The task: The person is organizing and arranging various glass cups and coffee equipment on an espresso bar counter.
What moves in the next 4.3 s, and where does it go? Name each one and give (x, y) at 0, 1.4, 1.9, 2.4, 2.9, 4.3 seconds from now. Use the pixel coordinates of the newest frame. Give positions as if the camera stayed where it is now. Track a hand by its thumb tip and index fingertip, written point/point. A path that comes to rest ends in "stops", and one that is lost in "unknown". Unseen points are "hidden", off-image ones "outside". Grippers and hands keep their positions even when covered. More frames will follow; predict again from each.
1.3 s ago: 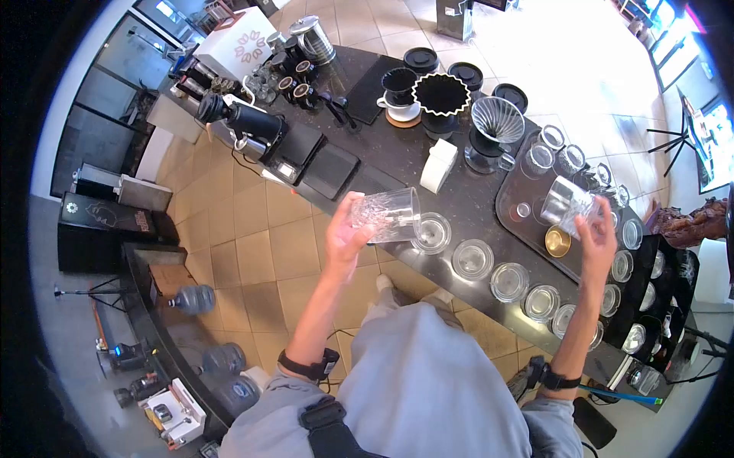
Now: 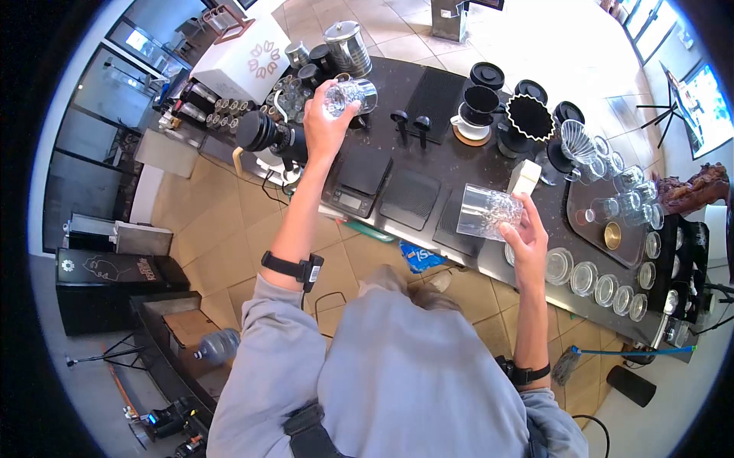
short textured glass tumbler: (350, 98) (371, 88) stops
short textured glass tumbler: (490, 214) (476, 167) (405, 60) (380, 104) (380, 113) (384, 113)
left hand: (356, 106)/(336, 82) (375, 93)/(370, 73) (366, 90)/(365, 78) (341, 178)/(349, 173) (330, 181)/(338, 174) (587, 224)/(593, 220)
right hand: (500, 227)/(515, 192) (474, 169)/(500, 141) (397, 61)/(407, 35) (377, 108)/(370, 89) (376, 118)/(368, 98) (619, 172)/(621, 160)

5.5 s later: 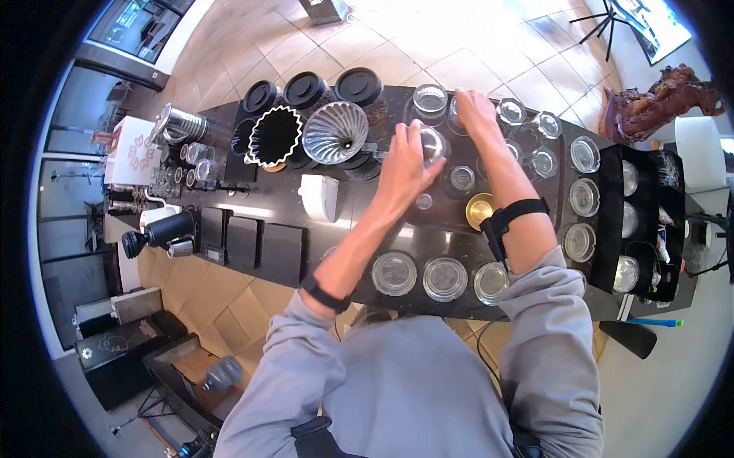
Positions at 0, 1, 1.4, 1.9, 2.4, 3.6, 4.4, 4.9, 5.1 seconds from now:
short textured glass tumbler: (430, 145) (215, 326) (165, 305) (147, 209) (186, 149) (216, 143) stops
short textured glass tumbler: (463, 113) (456, 122) (262, 289) (210, 296) (229, 284) (210, 253) (166, 216) (148, 137) (175, 127)
left hand: (440, 161)/(417, 124) (222, 345)/(197, 313) (172, 323)/(150, 300) (151, 219)/(131, 208) (187, 154)/(169, 143) (219, 152)/(207, 133) (213, 151)/(207, 135) (202, 159)/(197, 148) (195, 176)/(191, 164)
right hand: (464, 115)/(463, 103) (458, 138)/(485, 83) (267, 318)/(281, 287) (218, 319)/(216, 277) (229, 309)/(240, 270) (203, 278)/(217, 240) (165, 241)/(166, 196) (150, 148)/(154, 113) (179, 134)/(176, 106)

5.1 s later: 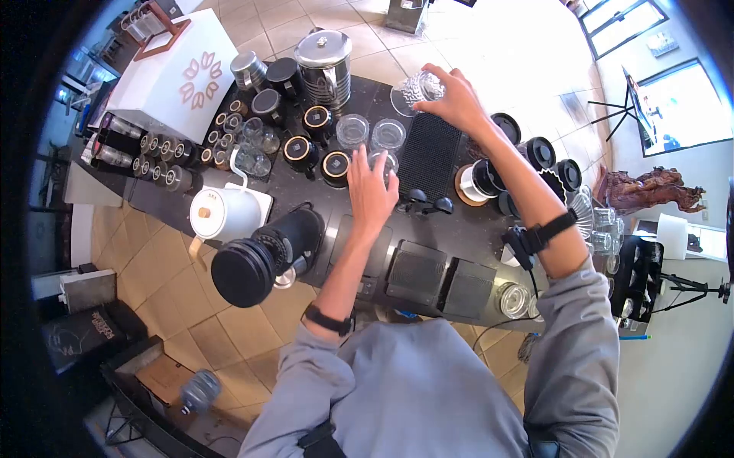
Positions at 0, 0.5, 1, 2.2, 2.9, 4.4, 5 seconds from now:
short textured glass tumbler: (417, 93) (397, 105) stops
short textured glass tumbler: (584, 197) (584, 197) (584, 197) (584, 197) (584, 197) (615, 199) (511, 406)
left hand: (391, 173)/(380, 152) (381, 162)/(362, 138) (378, 161)/(356, 139) (433, 272)/(441, 260) (539, 344)/(541, 338) (530, 350)/(528, 332) (507, 430)/(499, 412)
right hand: (418, 106)/(428, 64) (398, 116)/(395, 83) (398, 122)/(389, 89) (542, 319)/(535, 315) (582, 344)/(579, 339) (614, 195)/(618, 186) (519, 421)/(529, 389)

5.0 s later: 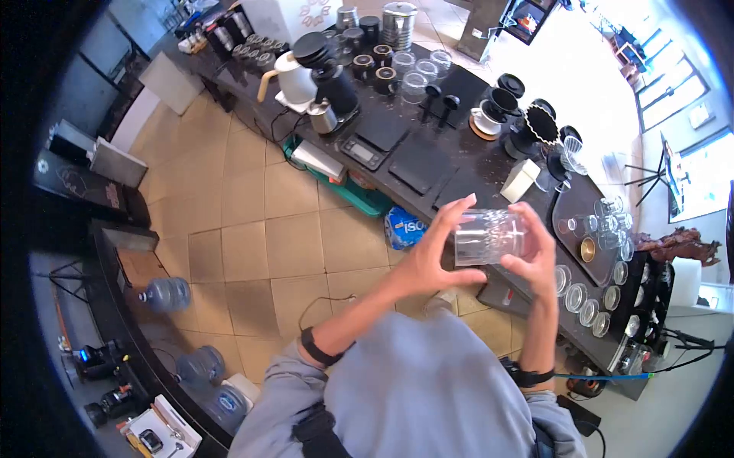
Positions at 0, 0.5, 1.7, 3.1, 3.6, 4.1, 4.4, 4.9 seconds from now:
short textured glass tumbler: (490, 237) (388, 188) (427, 31) (416, 51) stops
left hand: (483, 280)/(471, 201) (372, 212)/(380, 159) (236, 36)/(243, 29) (250, 43)/(255, 36) (255, 40)/(261, 34) (259, 37)/(266, 31) (258, 25)/(267, 18) (283, 41)/(295, 28)
right hand: (501, 262)/(511, 208) (399, 207)/(413, 166) (419, 28)/(445, 27) (410, 44)/(427, 40) (431, 58)/(445, 51) (442, 32)/(448, 29) (471, 43)/(465, 41) (472, 332)/(472, 327)

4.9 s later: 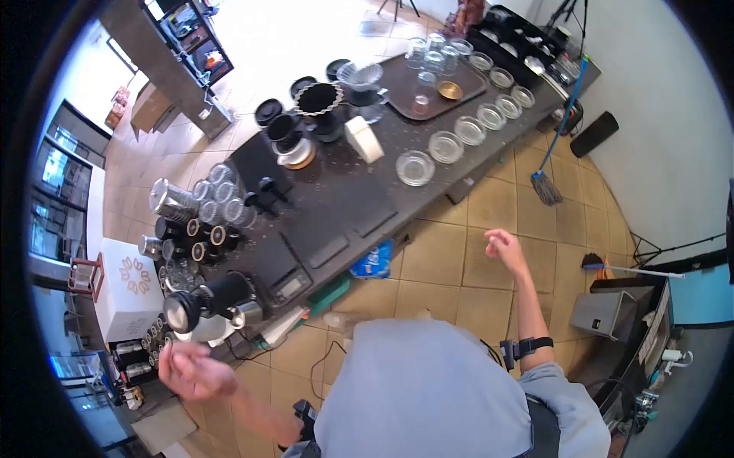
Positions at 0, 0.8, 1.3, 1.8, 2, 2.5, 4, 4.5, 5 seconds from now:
tall faceted glass: (432, 63) (432, 63) (432, 63) (432, 63) (431, 60) (439, 45) (322, 228) (226, 202) (208, 172)
tall faceted glass: (448, 60) (448, 60) (448, 60) (448, 60) (444, 56) (445, 57) (433, 89) (268, 105) (232, 127)
left hand: (175, 357)/(162, 340) (460, 132)/(462, 123) (450, 72)/(446, 59) (446, 61)/(433, 43) (443, 63)/(428, 51) (449, 46)/(432, 37) (336, 235)/(293, 254) (240, 198)/(201, 215) (219, 166)/(189, 172)
right hand: (491, 237)/(486, 235) (550, 227)/(546, 226) (528, 97)/(523, 93) (460, 55)/(456, 38) (449, 57)/(445, 42) (448, 57)/(443, 43) (467, 69)/(447, 65) (274, 101)/(280, 77) (223, 130)/(227, 101)

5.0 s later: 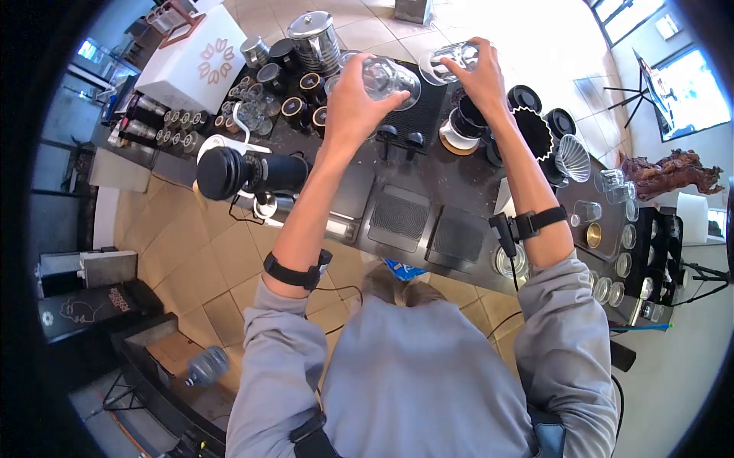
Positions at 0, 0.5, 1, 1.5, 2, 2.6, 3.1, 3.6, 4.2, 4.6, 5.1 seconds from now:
tall faceted glass: (389, 82) (399, 95) (404, 101) (406, 107) (407, 114) stops
tall faceted glass: (450, 63) (429, 86) (427, 92) (425, 94) (424, 95) (426, 96) (427, 95) (424, 95) (414, 93) stops
left hand: (407, 96)/(372, 60) (408, 106)/(391, 73) (412, 111)/(397, 80) (412, 116)/(403, 87) (413, 123)/(407, 97) (418, 126)/(408, 102) (420, 125)/(407, 103) (415, 122)/(404, 101) (415, 122)/(396, 93) (416, 121)/(402, 107) (415, 122)/(400, 109)
right hand: (443, 60)/(474, 40) (420, 85)/(435, 61) (418, 97)/(427, 70) (423, 103)/(425, 76) (424, 103)/(426, 81) (422, 104)/(424, 80) (422, 104)/(424, 77) (422, 103)/(423, 81) (413, 102)/(414, 79) stops

